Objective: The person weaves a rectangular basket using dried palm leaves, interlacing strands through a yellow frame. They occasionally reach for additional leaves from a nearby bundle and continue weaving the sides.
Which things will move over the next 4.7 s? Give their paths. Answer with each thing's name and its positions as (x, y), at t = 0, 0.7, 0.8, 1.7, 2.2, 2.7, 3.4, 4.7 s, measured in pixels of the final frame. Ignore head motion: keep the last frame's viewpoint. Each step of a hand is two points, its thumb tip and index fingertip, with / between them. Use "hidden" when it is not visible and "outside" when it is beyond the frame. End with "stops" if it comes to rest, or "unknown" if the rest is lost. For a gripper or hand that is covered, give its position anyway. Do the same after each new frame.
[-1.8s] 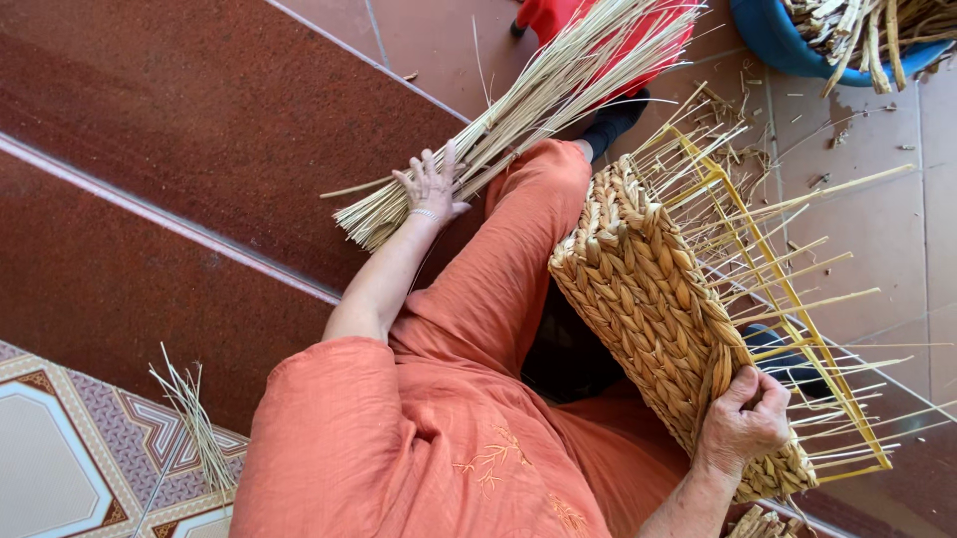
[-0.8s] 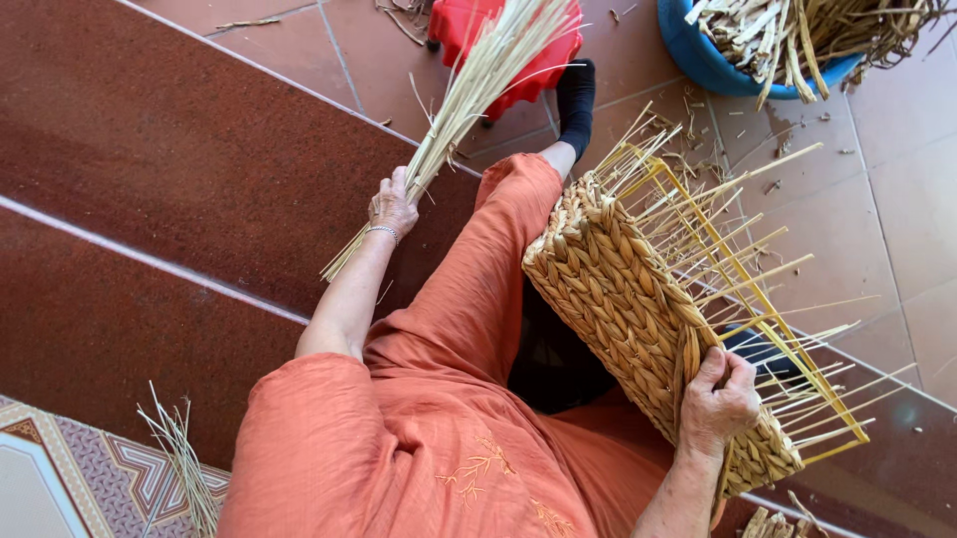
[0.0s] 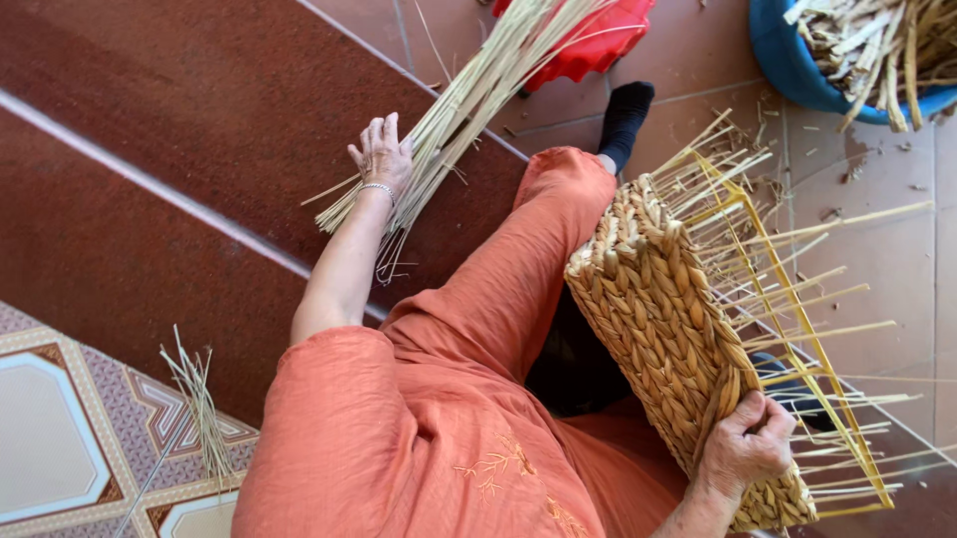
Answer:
woven basket with yellow frame: (710, 336) (707, 308) (703, 311) (700, 330) (698, 326) (717, 356) (734, 368) (719, 352)
bundle of long pale reeds: (456, 120) (544, 100) stops
small bunch of short thin sticks: (199, 407) (199, 407) (199, 407) (408, 234) (463, 226) (463, 226) hidden hidden
left hand: (556, 204)/(560, 176) (555, 232)/(557, 208) (551, 233)/(551, 209) (519, 230)/(498, 217) (488, 182)/(484, 163) (568, 188)/(580, 182) (718, 333)/(747, 311) (704, 340)/(725, 330)
right hand: (759, 390)/(757, 404) (772, 377)/(770, 384) (774, 379)/(773, 385) (760, 395)/(761, 405) (758, 399)/(759, 411) (746, 404)/(757, 403) (745, 433)/(759, 450) (767, 360)/(762, 345)

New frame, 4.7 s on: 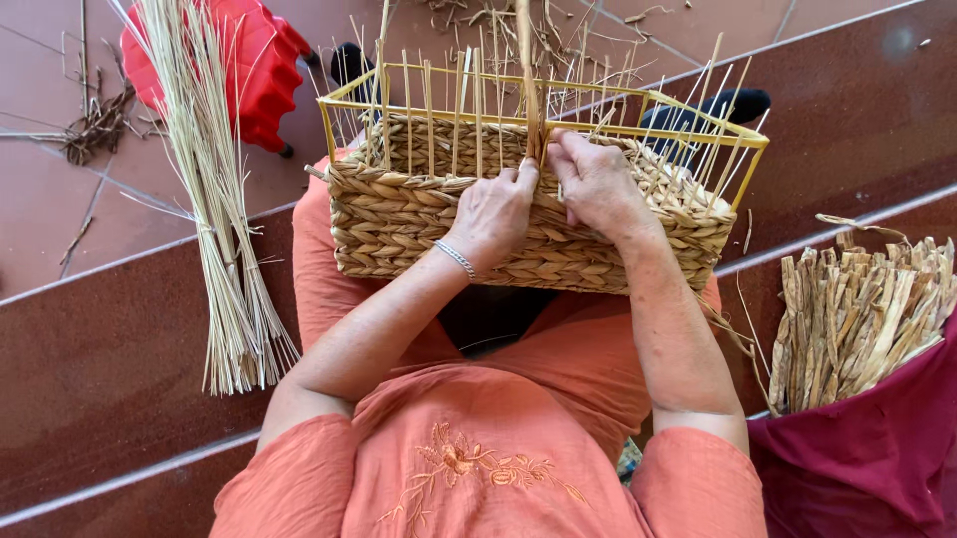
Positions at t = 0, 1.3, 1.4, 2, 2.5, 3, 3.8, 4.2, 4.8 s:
left hand: (518, 189)/(524, 164) (336, 143)/(320, 122) (339, 144)/(321, 123) (336, 145)/(315, 120) (548, 183)/(543, 174) (547, 193)/(571, 178) (547, 235)/(579, 186) (573, 220)/(574, 192) (556, 189)/(552, 182)
right hand: (552, 157)/(545, 148) (614, 212)/(600, 220) (610, 208)/(594, 208) (764, 239)/(747, 240) (601, 266)/(621, 254) (577, 240)/(590, 227) (589, 204)/(583, 191) (599, 202)/(600, 202) (582, 215)/(611, 223)

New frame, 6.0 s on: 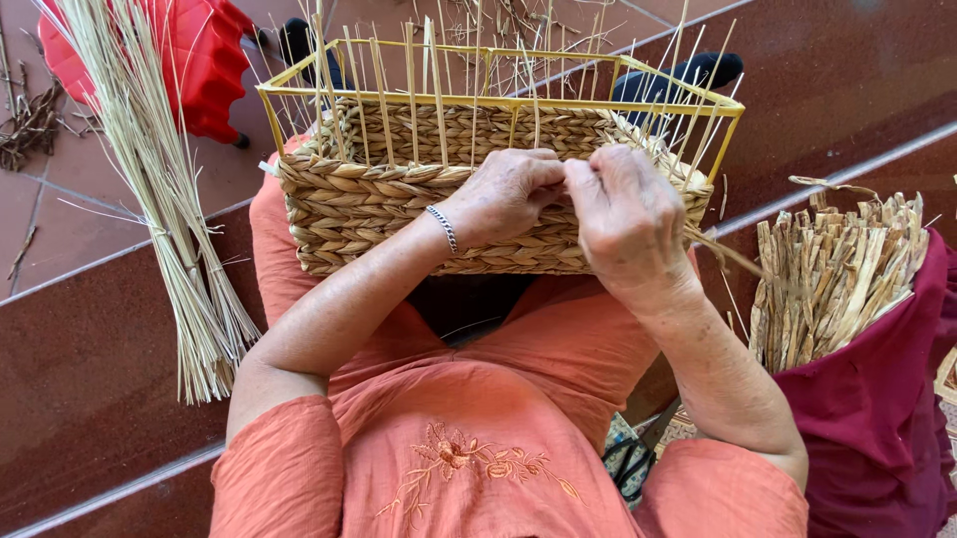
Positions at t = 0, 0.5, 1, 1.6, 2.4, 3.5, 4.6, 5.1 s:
long dried palm leaf strand: hidden hidden hidden hidden hidden (740, 267) (732, 267) (778, 210)
left hand: (562, 201)/(576, 182) (576, 183)/(574, 169) (549, 166)/(547, 159) (539, 158)/(543, 136) (537, 164)/(537, 145) (540, 213)/(544, 206) (568, 178)/(598, 166) (574, 195)/(582, 187)
right hand: (575, 170)/(581, 162) (605, 186)/(617, 181) (605, 204)/(627, 200) (652, 297)/(662, 292) (843, 322)/(837, 324) (578, 204)/(604, 201) (618, 213)/(629, 202) (634, 156)/(628, 152)

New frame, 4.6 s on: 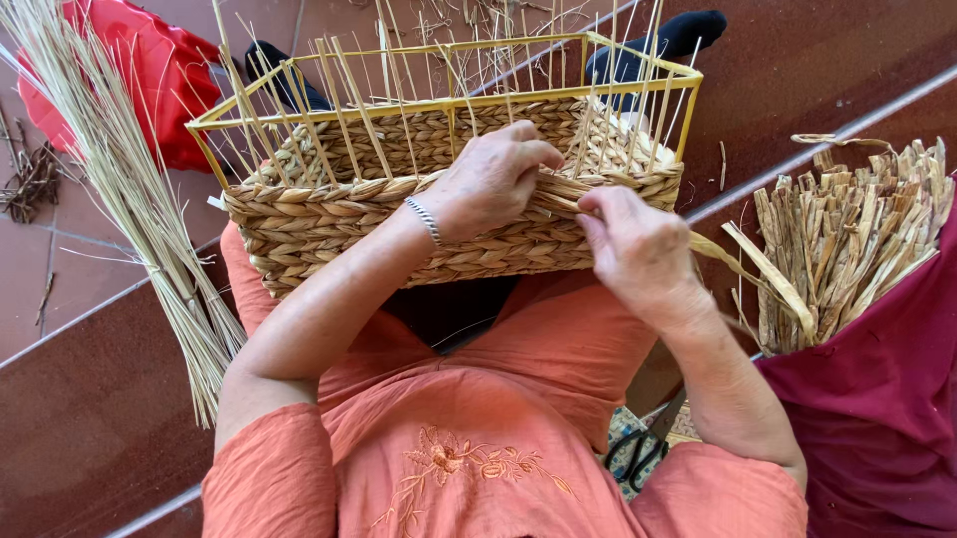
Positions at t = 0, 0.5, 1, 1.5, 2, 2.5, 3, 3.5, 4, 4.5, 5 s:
long dried palm leaf strand: (710, 251) (747, 188) (720, 243) (733, 243) (725, 261) (685, 213) (721, 226) (740, 224) (739, 229) (707, 178) (712, 207)
left hand: (531, 174)/(561, 158) (536, 192)/(543, 183) (559, 181)/(561, 148) (537, 158)/(538, 120) (557, 171)/(580, 153) (581, 210)/(569, 185) (586, 192)/(579, 168) (568, 192)/(570, 186) (572, 151)/(562, 113) (583, 162)/(596, 144) (617, 183)/(606, 164)
right hand: (585, 206)/(594, 193) (587, 147)/(580, 143) (590, 176)/(611, 169) (597, 200)/(627, 194) (624, 231)/(632, 209) (623, 160)/(621, 156) (612, 156)/(616, 147) (590, 163)/(617, 151) (610, 185)/(643, 171) (664, 216)/(675, 196) (696, 157)/(696, 156)

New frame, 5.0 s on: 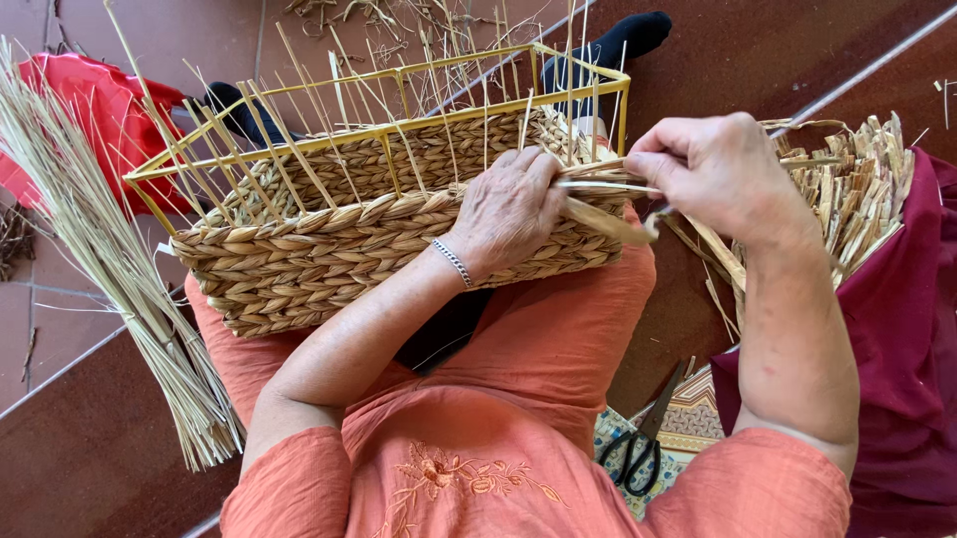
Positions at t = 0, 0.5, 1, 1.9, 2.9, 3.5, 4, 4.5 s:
long dried palm leaf strand: (658, 206) (681, 205) (688, 209) (742, 158) (657, 195) (684, 198) (671, 148) (668, 188)
left hand: (564, 191)/(553, 173) (534, 203)/(532, 198) (541, 159)/(524, 92) (564, 216)/(568, 181) (561, 159)/(553, 129) (577, 161)/(586, 150) (596, 191)/(598, 164) (583, 169)/(575, 168)
right hand: (635, 159)/(636, 158) (554, 169)/(592, 166) (594, 202)/(623, 180) (623, 154)/(629, 148) (604, 185)/(621, 168) (613, 211)/(624, 201) (637, 149)/(644, 134) (616, 168)/(637, 163)

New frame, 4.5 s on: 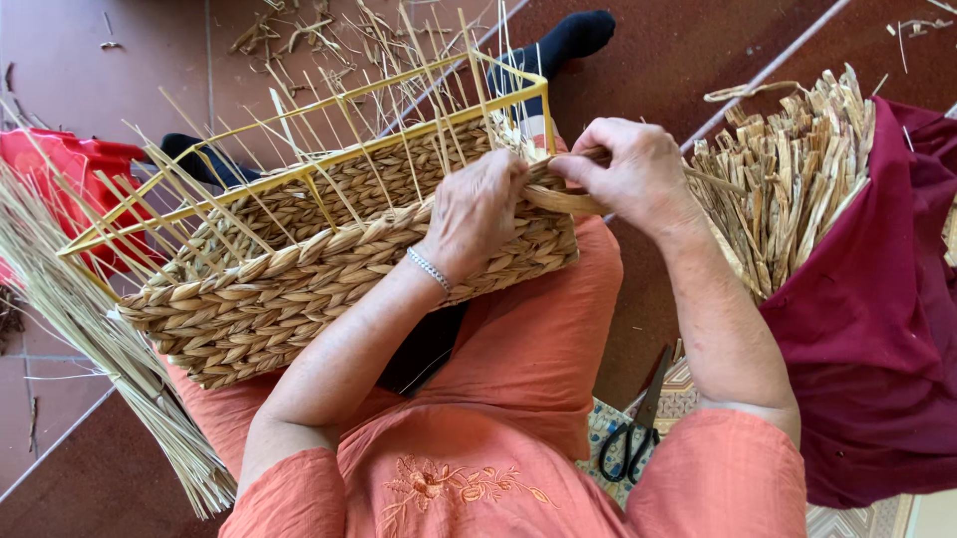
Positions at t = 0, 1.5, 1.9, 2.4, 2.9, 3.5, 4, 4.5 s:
long dried palm leaf strand: (613, 179) (619, 140) (610, 174) (599, 173) (613, 197) (551, 73) (550, 92) (563, 117)
left hand: (524, 173)/(516, 173) (526, 174)/(524, 159) (517, 207)/(524, 197) (529, 159)/(522, 132) (530, 177)/(547, 139) (534, 149)/(525, 126) (591, 176)/(541, 166) (488, 266)/(493, 243)
right hand: (559, 167)/(581, 158) (695, 91)/(706, 91) (562, 175)/(582, 165) (566, 162)/(588, 149) (603, 226)/(604, 201) (589, 91)/(587, 91) (557, 121)/(551, 96) (614, 119)/(606, 109)

